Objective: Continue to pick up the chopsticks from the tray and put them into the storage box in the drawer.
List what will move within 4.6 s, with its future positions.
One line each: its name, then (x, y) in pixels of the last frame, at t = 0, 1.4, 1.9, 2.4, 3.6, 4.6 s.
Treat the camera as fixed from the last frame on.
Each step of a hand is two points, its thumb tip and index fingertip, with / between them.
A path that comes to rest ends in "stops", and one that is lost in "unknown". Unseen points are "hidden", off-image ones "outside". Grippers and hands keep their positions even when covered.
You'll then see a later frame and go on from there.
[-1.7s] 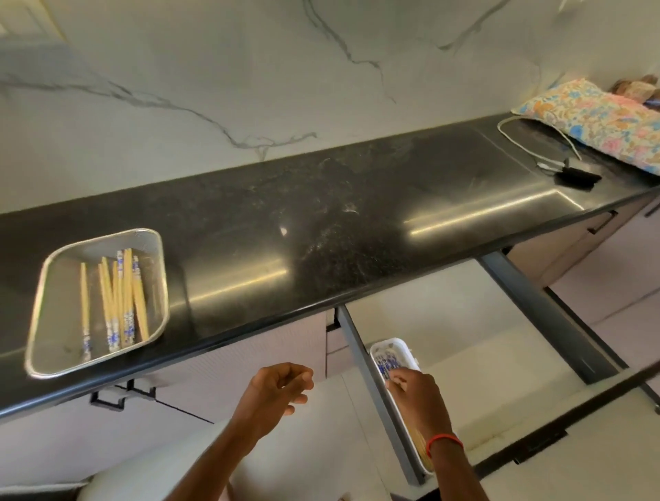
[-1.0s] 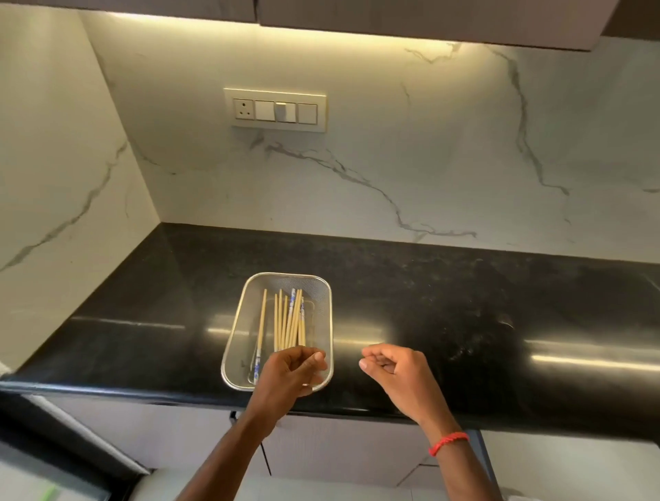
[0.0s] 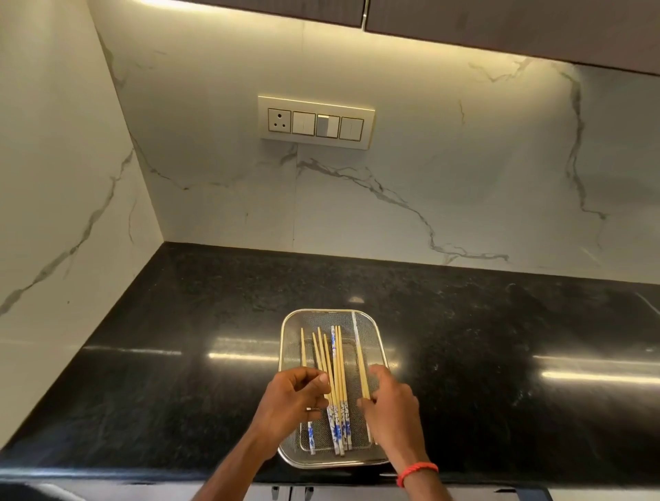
bunch of wooden chopsticks with blue-white ends: (362, 372) (328, 393) (379, 400) (450, 452) outside outside
left hand: (324, 378)/(329, 380) (328, 388)/(335, 388) (385, 401)/(388, 398) (447, 454)/(457, 456) outside outside
right hand: (360, 398)/(366, 363) (349, 380)/(343, 364) (384, 396)/(398, 383) (453, 426)/(466, 408) outside outside

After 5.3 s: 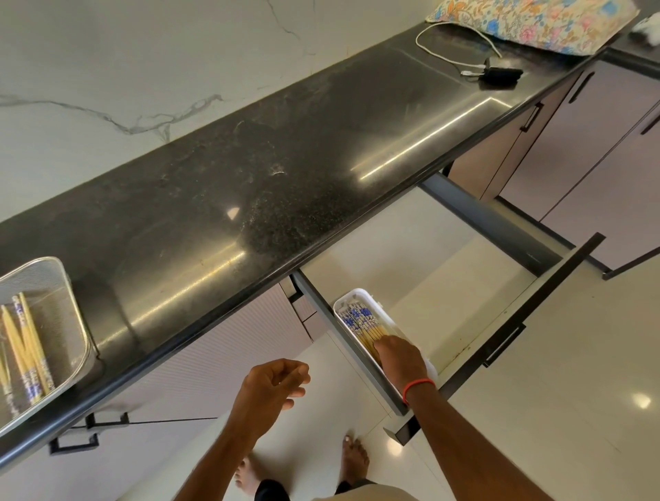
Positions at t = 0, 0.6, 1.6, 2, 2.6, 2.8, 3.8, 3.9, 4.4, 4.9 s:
left hand: (303, 367)/(308, 371) (293, 376)/(297, 380) (290, 379)/(295, 385) (268, 365)/(274, 368) (241, 338)/(234, 321) (212, 331)/(207, 306) outside outside outside outside
right hand: (382, 351)/(379, 347) (389, 350)/(387, 350) (384, 351)/(383, 351) (378, 353)/(376, 344) (324, 323)/(326, 305) (279, 308)/(281, 285) outside/(0, 348) outside (11, 357)/(11, 349) outside

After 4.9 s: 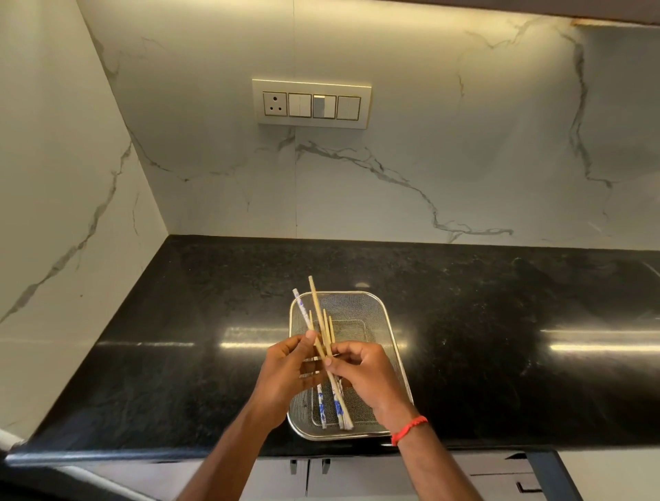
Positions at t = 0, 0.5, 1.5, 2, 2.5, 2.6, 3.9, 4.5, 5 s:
bunch of wooden chopsticks with blue-white ends: (326, 353) (318, 383) (312, 389) (325, 390) (351, 392) (358, 397) outside outside outside
left hand: (313, 334)/(327, 342) (310, 344)/(325, 351) (310, 357)/(317, 356) (322, 353)/(332, 357) (363, 373)/(366, 373) (367, 375)/(371, 374) (581, 497)/(590, 497) outside outside
right hand: (324, 362)/(322, 353) (344, 348)/(337, 335) (340, 358)/(339, 345) (337, 353)/(326, 348) (362, 356)/(367, 342) (370, 361)/(373, 347) (597, 477)/(591, 462) outside outside

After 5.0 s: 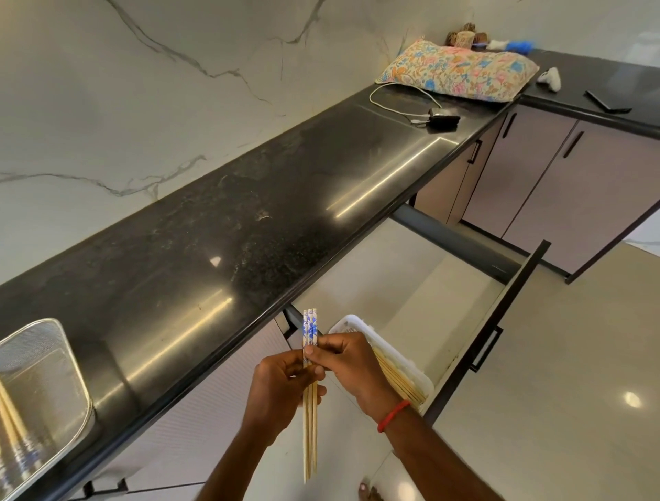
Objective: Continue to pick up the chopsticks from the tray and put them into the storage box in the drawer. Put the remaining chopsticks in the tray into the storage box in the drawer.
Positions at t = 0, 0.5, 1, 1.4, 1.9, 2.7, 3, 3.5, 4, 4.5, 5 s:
bunch of wooden chopsticks with blue-white ends: (310, 390) (331, 392) (362, 374) (377, 340) (381, 362) hidden hidden hidden hidden hidden hidden
bunch of wooden chopsticks with blue-white ends: (14, 426) (14, 426) (14, 426) (14, 426) (14, 426) (14, 426) (14, 426) (14, 426) (14, 426) (14, 426) outside
left hand: (314, 370)/(320, 366) (335, 399)/(342, 401) (368, 398)/(367, 397) (353, 393)/(352, 399) (337, 404)/(337, 407) (331, 391)/(331, 395) (302, 372)/(302, 376) (176, 374)/(183, 373) (18, 423)/(28, 413) outside outside
right hand: (306, 346)/(304, 344) (333, 345)/(328, 346) (354, 360)/(353, 358) (369, 334)/(378, 337) (375, 362)/(371, 362) (358, 357)/(361, 360) (320, 334)/(326, 336) (222, 326)/(224, 321) (43, 376)/(49, 374) outside outside

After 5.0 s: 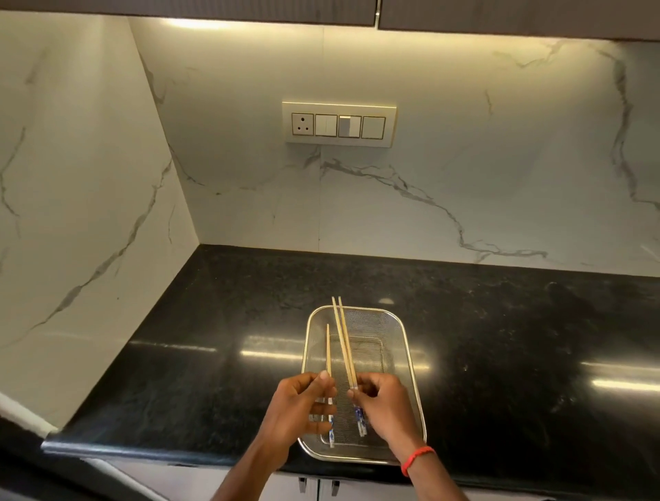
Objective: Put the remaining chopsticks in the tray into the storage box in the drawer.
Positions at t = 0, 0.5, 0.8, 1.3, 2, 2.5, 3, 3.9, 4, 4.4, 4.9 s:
bunch of wooden chopsticks with blue-white ends: (348, 364) (339, 401) (329, 395) (304, 384) (318, 390) (333, 395) (356, 396) (481, 439) (498, 450) outside outside
left hand: (328, 373)/(337, 386) (355, 380)/(360, 393) (339, 386)/(341, 388) (311, 377)/(314, 374) (321, 373)/(327, 373) (339, 383)/(340, 377) (365, 397)/(365, 389) (474, 476)/(475, 484) (484, 484)/(490, 498) outside outside
right hand: (348, 392)/(348, 382) (356, 369)/(348, 360) (348, 363)/(344, 337) (321, 393)/(326, 367) (340, 362)/(328, 351) (341, 363)/(350, 338) (357, 377)/(357, 365) (488, 428)/(492, 412) (502, 444)/(504, 427) outside/(610, 496) outside

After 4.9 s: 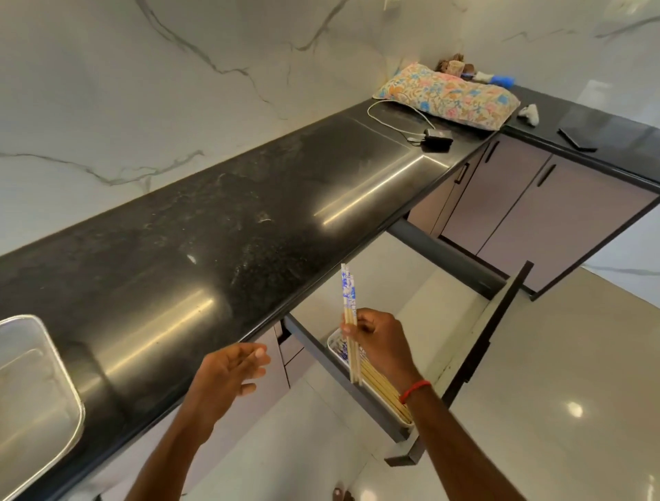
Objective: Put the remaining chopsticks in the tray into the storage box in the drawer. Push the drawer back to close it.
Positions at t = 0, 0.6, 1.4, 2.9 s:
bunch of wooden chopsticks with blue-white ends: (351, 325) (382, 368) (383, 373) hidden
kitchen drawer with black handle: (415, 329) (415, 329) (415, 329) (370, 286)
left hand: (260, 352)/(268, 350) (301, 361)/(308, 361) (310, 367)/(316, 369) (358, 369)/(342, 355)
right hand: (345, 326)/(347, 331) (385, 358)/(382, 356) (387, 371)/(390, 366) (364, 334)/(367, 333)

